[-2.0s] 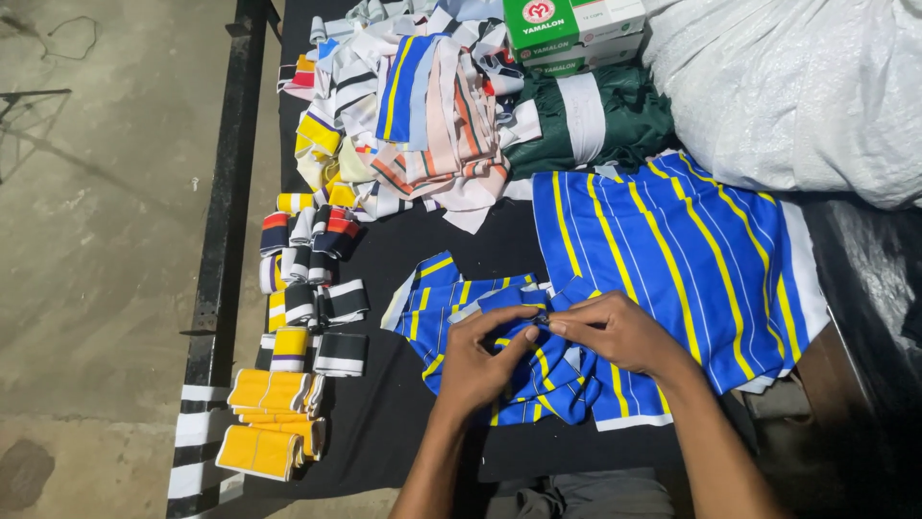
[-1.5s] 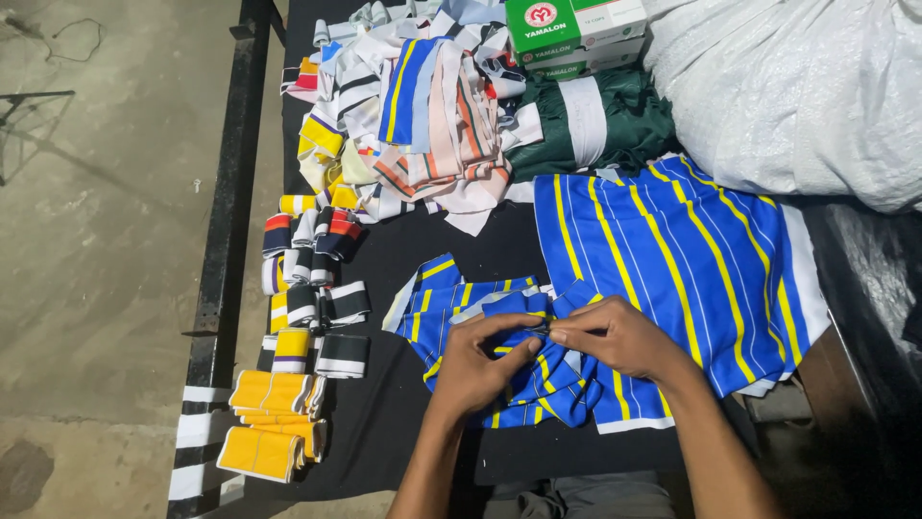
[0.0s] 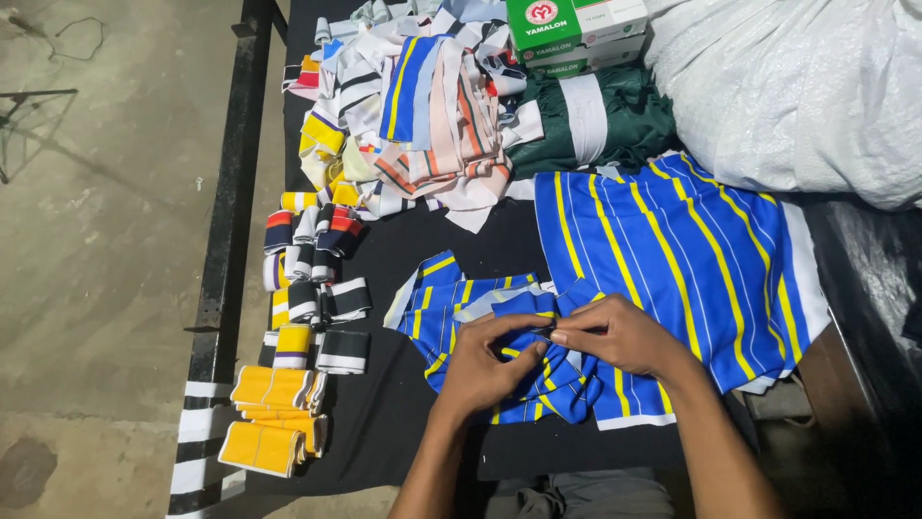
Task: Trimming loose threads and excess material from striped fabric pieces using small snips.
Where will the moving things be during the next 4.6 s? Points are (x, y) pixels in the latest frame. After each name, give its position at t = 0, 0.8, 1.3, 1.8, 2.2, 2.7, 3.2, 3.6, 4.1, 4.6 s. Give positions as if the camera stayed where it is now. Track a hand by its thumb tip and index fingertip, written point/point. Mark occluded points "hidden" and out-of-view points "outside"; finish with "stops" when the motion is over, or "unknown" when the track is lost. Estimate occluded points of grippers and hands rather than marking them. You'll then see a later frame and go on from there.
left hand: (538, 348)/(550, 320) (541, 349)/(556, 318) (543, 352)/(558, 317) (543, 353)/(557, 310) (541, 352)/(555, 309) (542, 357)/(555, 312) (543, 358)/(557, 310) (545, 358)/(560, 309) (529, 352)/(539, 290) (516, 326)/(532, 312)

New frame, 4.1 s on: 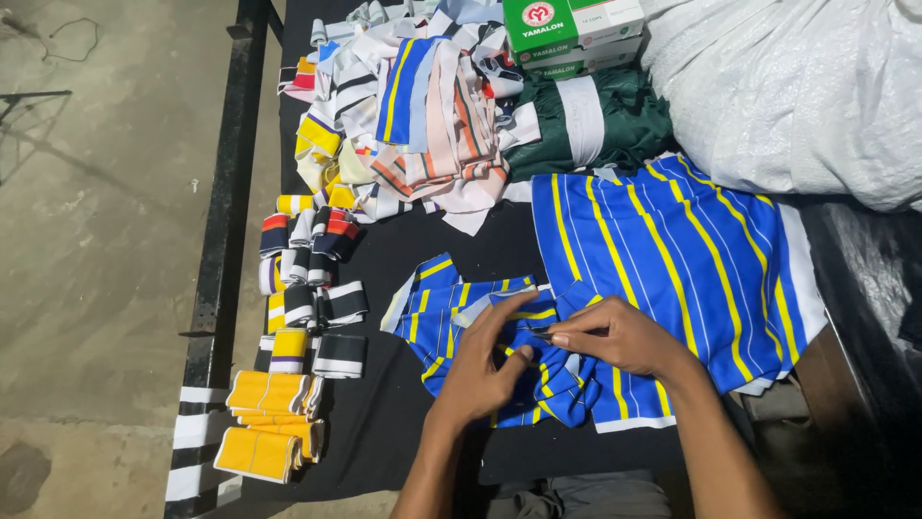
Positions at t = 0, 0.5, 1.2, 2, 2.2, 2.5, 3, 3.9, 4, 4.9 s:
small red-handled thread snips: (556, 333) (559, 332) (569, 328) (574, 333) (577, 333) (573, 330) (564, 323) (556, 318) stops
left hand: (528, 354)/(537, 292) (514, 328)/(530, 314) (511, 334)/(530, 315) (515, 335)/(525, 310) (517, 332)/(527, 312) (517, 330)/(523, 306) (527, 329)/(529, 303) (532, 329)/(532, 300) (531, 330)/(530, 301) (538, 334)/(538, 304)
right hand: (561, 337)/(540, 330) (557, 337)/(536, 328) (557, 339)/(538, 323) (554, 353)/(537, 331) (554, 351)/(534, 334) (551, 344)/(531, 334) (555, 328)/(534, 318) (554, 319)/(535, 313) (556, 319)/(537, 313) (552, 320)/(529, 312)

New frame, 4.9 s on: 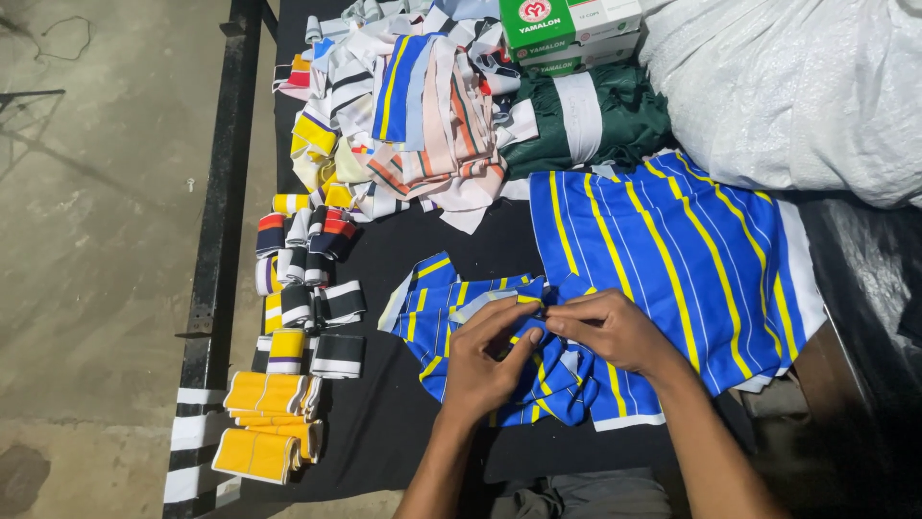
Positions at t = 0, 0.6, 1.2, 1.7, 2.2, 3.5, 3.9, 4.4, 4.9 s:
small red-handled thread snips: (556, 317) (554, 315) (555, 317) (556, 318) (556, 320) (555, 320) (557, 321) (577, 322) (607, 287)
left hand: (538, 333)/(537, 303) (537, 330)/(535, 299) (540, 336)/(539, 304) (537, 332)/(537, 301) (544, 342)/(543, 306) (540, 338)/(539, 302) (542, 339)/(541, 301) (500, 314)/(499, 287) (419, 301)/(410, 296)
right hand: (552, 319)/(528, 311) (555, 316)/(534, 309) (552, 320)/(530, 313) (556, 320)/(535, 311) (554, 323)/(531, 314) (555, 324)/(534, 316) (556, 326)/(536, 319) (555, 329)/(535, 312) (614, 301)/(598, 275)

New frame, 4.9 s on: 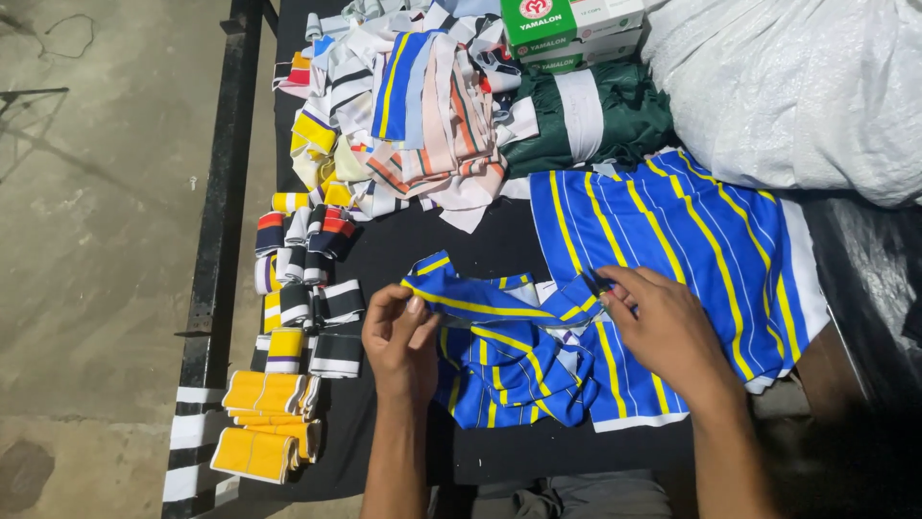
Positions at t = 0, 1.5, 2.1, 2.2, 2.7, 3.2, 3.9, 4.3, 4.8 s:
small red-handled thread snips: (605, 287) hidden (612, 342) (612, 342) (612, 342) (612, 342) (578, 350) (597, 333) (563, 332)
narrow blue fabric strip with a yellow stripe: (493, 304) (520, 367) (544, 291) (536, 259) (501, 192) (428, 131) stops
crumpled blue and yellow striped fabric piece: (498, 360) (498, 360) (498, 360) (498, 360) (498, 360) (500, 410) (475, 385) (485, 370) (475, 359)
left hand: (416, 300)/(407, 295) (474, 355)/(484, 334) (562, 362)/(577, 386) (556, 355)/(574, 375) (524, 249)/(539, 269) (540, 384)/(542, 364) (479, 308)/(490, 303) (474, 324)/(480, 310) (414, 312)/(418, 296)
right hand: (612, 301)/(597, 274) (562, 399)/(555, 389) (566, 227)/(560, 201) (548, 182)/(551, 154) (493, 97)/(505, 60) (518, 173)/(516, 135) (606, 370)/(597, 333) (603, 356)/(604, 321) (536, 335)/(536, 315)

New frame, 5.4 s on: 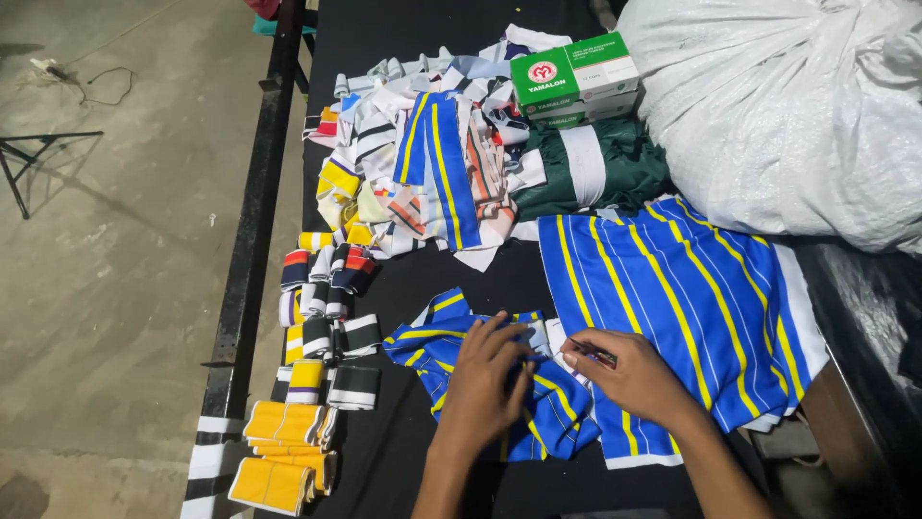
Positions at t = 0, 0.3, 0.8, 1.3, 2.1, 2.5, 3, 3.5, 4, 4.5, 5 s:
small red-handled thread snips: (594, 355) (586, 378) (602, 367) (604, 364) (611, 348) (613, 342) (609, 344) (609, 340) (601, 339) stops
left hand: (528, 363)/(531, 355) (481, 337)/(481, 326) (550, 365)/(547, 372) (504, 342)/(500, 355) (538, 368)/(556, 377) (545, 372)/(557, 367) (545, 372)/(561, 374) (555, 382)/(566, 386) (554, 389)/(571, 389) (563, 392)/(559, 386) (564, 388)/(570, 382)
right hand: (564, 356)/(559, 358) (555, 395)/(549, 383) (567, 378)/(566, 383) (568, 380)/(561, 376) (573, 362)/(601, 371) (576, 356)/(594, 364) (571, 356)/(594, 369) (570, 349)/(594, 368) (568, 348)/(588, 363) (566, 348)/(579, 364) (565, 350)/(571, 367)

